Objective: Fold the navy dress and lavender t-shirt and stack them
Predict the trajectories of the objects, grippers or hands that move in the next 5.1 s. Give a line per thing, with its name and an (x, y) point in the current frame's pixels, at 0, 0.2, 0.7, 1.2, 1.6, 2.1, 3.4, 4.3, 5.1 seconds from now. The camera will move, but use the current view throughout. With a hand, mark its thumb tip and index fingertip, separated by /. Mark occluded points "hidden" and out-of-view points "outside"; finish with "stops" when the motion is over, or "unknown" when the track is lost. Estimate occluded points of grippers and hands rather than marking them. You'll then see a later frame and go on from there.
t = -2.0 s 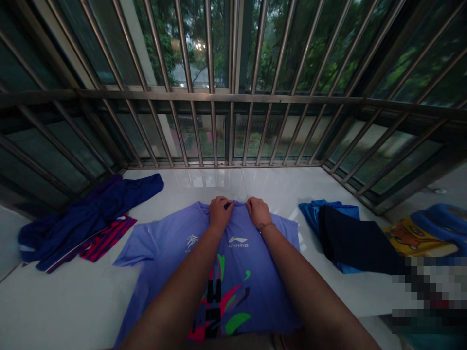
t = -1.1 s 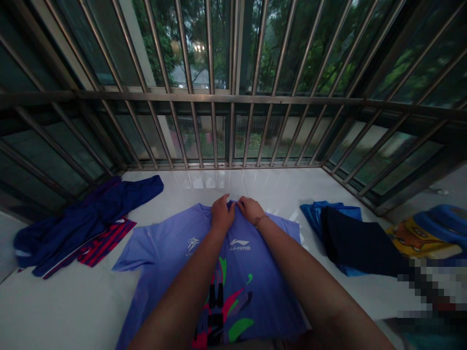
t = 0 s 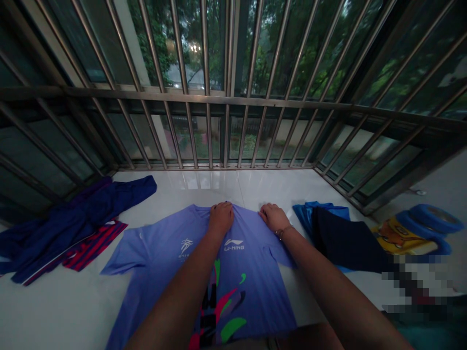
left hand: (231, 209)/(235, 206) (233, 209)/(236, 207) (239, 217)/(240, 206) (259, 283)/(262, 252) outside/(275, 294) (133, 258)/(128, 259) (154, 250)/(157, 234) (120, 254)/(119, 257) (116, 254)/(116, 257)
right hand: (260, 212)/(262, 213) (273, 210)/(273, 209) (260, 223)/(261, 210) (260, 221)/(261, 208) (261, 221)/(261, 208) (242, 234)/(243, 217) (216, 252)/(225, 232) (216, 254)/(226, 235) (216, 256)/(226, 236)

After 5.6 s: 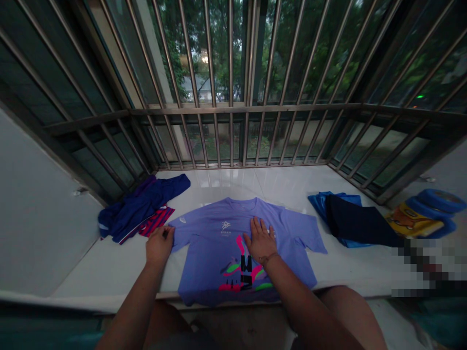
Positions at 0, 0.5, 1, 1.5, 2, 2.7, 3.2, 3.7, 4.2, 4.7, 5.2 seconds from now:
left hand: (173, 228)/(172, 232) (173, 226)/(172, 228) (169, 225)/(168, 228) (163, 224)/(164, 228) (165, 223)/(164, 227) (167, 229)/(170, 229) (240, 221)/(242, 214) (256, 221)/(257, 210) (245, 211)/(249, 203) (253, 214)/(254, 209) (255, 217)/(253, 207)
right hand: (246, 233)/(251, 220) (229, 204)/(232, 203) (226, 196)/(226, 198) (224, 198)/(225, 200) (226, 195)/(225, 196) (236, 200)/(236, 200) (301, 225)/(304, 224) (292, 221)/(294, 222) (267, 285)/(262, 277) (298, 253)/(289, 242) (302, 242)/(299, 242)

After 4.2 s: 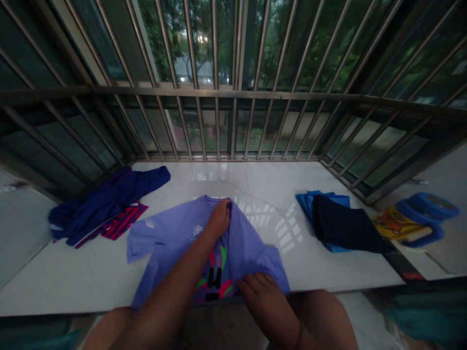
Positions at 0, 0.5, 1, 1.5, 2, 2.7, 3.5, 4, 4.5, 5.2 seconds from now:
left hand: (227, 210)/(232, 201) (235, 214)/(237, 207) (237, 217)/(237, 205) (237, 217)/(237, 207) (234, 215)/(238, 210) (236, 207)/(237, 202) (239, 227)/(241, 215) (144, 231)/(133, 228) (148, 216)/(147, 218) (140, 301)/(159, 281)
right hand: (242, 293)/(236, 286) (279, 258)/(271, 245) (284, 246)/(281, 245) (280, 285)/(278, 275) (283, 297)/(277, 293) (276, 247)/(277, 243) (257, 264)/(258, 243) (215, 249)/(214, 234) (196, 217)/(202, 204) (212, 211)/(206, 205)

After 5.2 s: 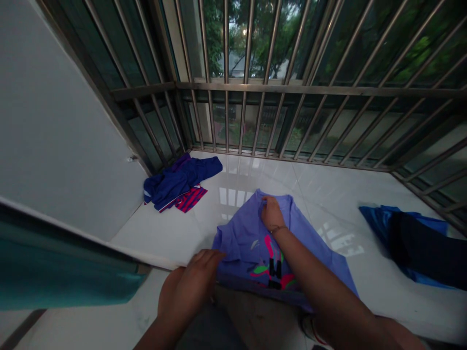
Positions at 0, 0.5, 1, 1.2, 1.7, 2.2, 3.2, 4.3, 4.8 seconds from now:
left hand: (213, 267)/(227, 255) (217, 229)/(225, 223) (212, 233)/(221, 232) (216, 233)/(221, 227) (224, 262)/(226, 249) (224, 254)/(219, 251) (219, 253)/(225, 236) (219, 227)/(218, 234) (218, 228)/(227, 222)
right hand: (266, 206)/(259, 199) (236, 255)/(230, 250) (246, 252)/(247, 251) (244, 263)/(245, 245) (238, 253)/(238, 248) (232, 266)/(234, 260) (253, 253)/(245, 241) (254, 191)/(256, 194) (254, 188)/(256, 189)

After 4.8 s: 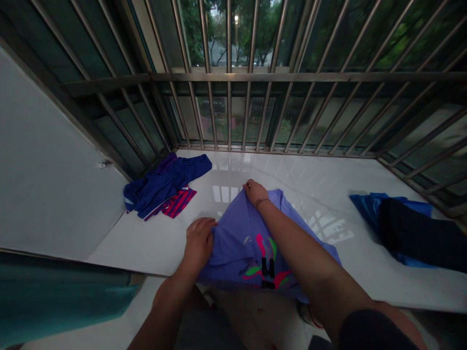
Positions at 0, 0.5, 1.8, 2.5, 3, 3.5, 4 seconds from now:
lavender t-shirt: (263, 241) (264, 241) (271, 245) (264, 249) (264, 235) (269, 248) (268, 247)
left hand: (210, 232)/(219, 224) (248, 202)/(251, 195) (245, 213)/(246, 214) (238, 209)/(237, 203) (242, 181)/(236, 181) (227, 230)/(231, 228) (208, 279)/(218, 259)
right hand: (246, 185)/(248, 186) (285, 190)/(284, 191) (300, 214)/(295, 214) (295, 216)/(294, 211) (298, 188)/(296, 188) (314, 245)/(303, 241) (338, 279)/(335, 272)

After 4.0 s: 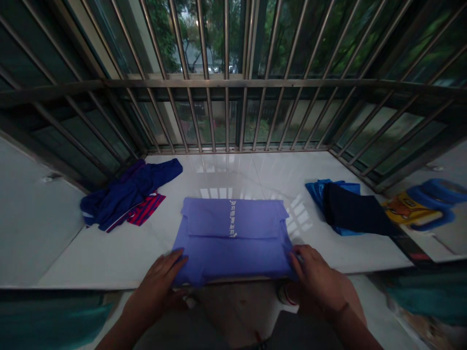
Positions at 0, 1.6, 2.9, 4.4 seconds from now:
lavender t-shirt: (233, 239) (240, 265) (245, 197) (235, 231)
left hand: (177, 280)/(187, 258) (158, 278)/(161, 282) (190, 200)/(185, 196) (200, 230)/(207, 226)

